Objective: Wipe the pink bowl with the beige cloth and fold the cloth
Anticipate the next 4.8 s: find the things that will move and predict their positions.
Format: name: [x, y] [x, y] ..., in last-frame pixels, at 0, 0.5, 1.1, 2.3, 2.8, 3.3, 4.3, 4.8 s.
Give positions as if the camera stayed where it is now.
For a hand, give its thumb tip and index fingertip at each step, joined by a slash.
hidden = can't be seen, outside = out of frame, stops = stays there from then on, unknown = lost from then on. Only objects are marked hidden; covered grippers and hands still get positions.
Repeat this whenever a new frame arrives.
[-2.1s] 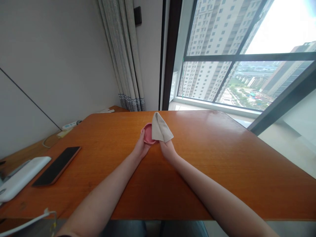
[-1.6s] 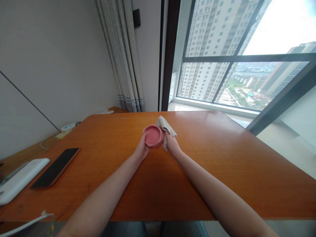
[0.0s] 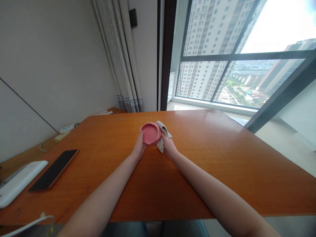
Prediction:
pink bowl: [151, 134] [151, 135] [156, 136] [154, 136] [197, 129] [199, 130] [203, 131] [203, 131]
beige cloth: [163, 134] [163, 131] [169, 132] [157, 156] [158, 147] [158, 147] [148, 139] [148, 138]
left hand: [143, 130]/[148, 129] [143, 131]/[148, 130] [154, 136]/[152, 131] [146, 133]/[147, 130] [164, 159]/[168, 149] [160, 158]/[168, 152] [128, 134]/[118, 127] [151, 144]/[153, 139]
right hand: [162, 131]/[160, 129] [163, 131]/[160, 131] [169, 130]/[165, 131] [158, 135]/[159, 124] [204, 127]/[201, 126] unknown

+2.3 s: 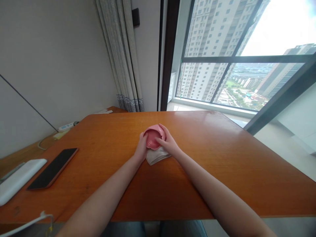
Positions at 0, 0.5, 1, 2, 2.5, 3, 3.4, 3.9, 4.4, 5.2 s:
pink bowl: [155, 136] [198, 130] [200, 131] [204, 132] stops
beige cloth: [158, 155] [158, 148] [158, 147] [149, 138] [149, 138] [153, 139] [155, 140] [151, 141] [150, 137] [149, 139]
left hand: [147, 132]/[148, 130] [165, 159]/[168, 149] [160, 158]/[169, 152] [129, 133]/[119, 126] [151, 144]/[154, 138] [147, 138]/[146, 134] [147, 139]/[145, 133] [139, 141]/[133, 140] [131, 136]/[128, 129] [154, 146]/[160, 138]
right hand: [159, 135]/[160, 124] [205, 127]/[202, 127] unknown

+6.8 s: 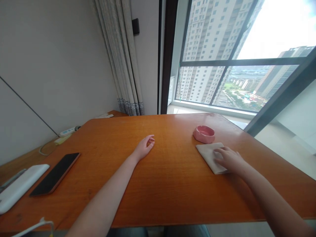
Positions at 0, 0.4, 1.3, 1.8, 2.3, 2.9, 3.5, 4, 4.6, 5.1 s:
pink bowl: [204, 134] [204, 134] [204, 134] [204, 134] [203, 133] [161, 136] [104, 139] stops
beige cloth: [215, 157] [220, 158] [220, 158] [220, 158] [220, 158] [220, 158] [220, 158] [220, 158] [183, 157] [138, 158]
left hand: [153, 143]/[154, 137] [149, 149]/[149, 151] [155, 149]/[156, 149] [156, 149]/[157, 149] [155, 142]/[158, 147] [159, 149]/[162, 141] [115, 139]/[113, 137] [115, 139]/[110, 135] [163, 152]/[166, 151] [128, 165]/[135, 157]
right hand: [215, 158]/[211, 150] [158, 145]/[156, 137] [155, 146]/[150, 144] [158, 145]/[154, 140] [197, 134]/[199, 136] [160, 145]/[161, 146] [165, 143]/[162, 137] [178, 141]/[177, 139] [177, 148]/[177, 146] [167, 143]/[166, 140]

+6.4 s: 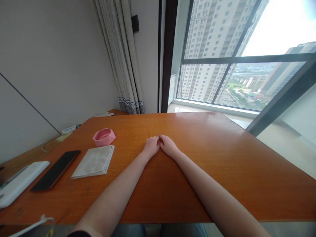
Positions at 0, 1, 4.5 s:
pink bowl: [104, 137] [104, 137] [157, 136]
beige cloth: [94, 162] [94, 162] [160, 138]
left hand: [159, 142]/[161, 141] [124, 128]/[122, 123] [153, 136]/[151, 131]
right hand: [161, 143]/[157, 138] [161, 142]/[157, 139] [156, 149]/[156, 143]

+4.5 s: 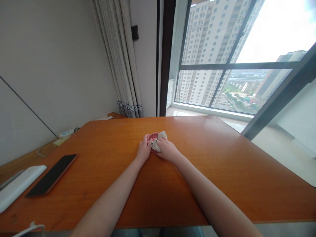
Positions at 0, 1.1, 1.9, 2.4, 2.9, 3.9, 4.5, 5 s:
pink bowl: [155, 140] [149, 135] [151, 134] [149, 136] [152, 134] [149, 134] [148, 136] [150, 133]
beige cloth: [159, 142] [154, 142] [156, 141] [154, 144] [155, 145] [151, 145] [148, 148] [153, 146]
left hand: [151, 140]/[149, 134] [147, 138]/[145, 132] [151, 140]/[146, 136] [149, 140]/[146, 136] [150, 139]/[146, 138] [147, 137]/[144, 133] [146, 135]/[142, 133] [148, 136]/[145, 133]
right hand: [154, 153]/[154, 147] [152, 145]/[151, 145] [153, 144]/[153, 145] [153, 145]/[151, 145] [154, 144]/[152, 144] [152, 147]/[150, 146] [151, 147]/[150, 148] [154, 144]/[153, 144]

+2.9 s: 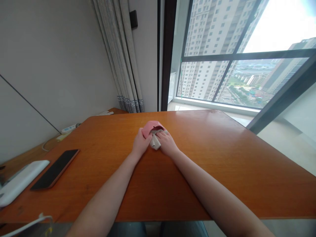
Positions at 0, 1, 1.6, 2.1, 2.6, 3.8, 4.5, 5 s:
pink bowl: [153, 129] [150, 128] [148, 130] [150, 128] [150, 128] [148, 130] [152, 137] [154, 142]
beige cloth: [156, 140] [152, 140] [149, 143] [154, 141] [153, 141] [151, 143] [148, 140] [160, 135]
left hand: [151, 134]/[147, 133] [148, 131]/[145, 128] [147, 130]/[143, 127] [149, 130]/[146, 128] [150, 130]/[146, 130] [145, 130]/[145, 130] unknown
right hand: [155, 139]/[153, 139] [153, 142]/[151, 141] [152, 142]/[151, 143] [155, 139]/[154, 139] [155, 140]/[153, 140] [154, 142]/[151, 141] [153, 147]/[145, 138] [163, 136]/[158, 133]

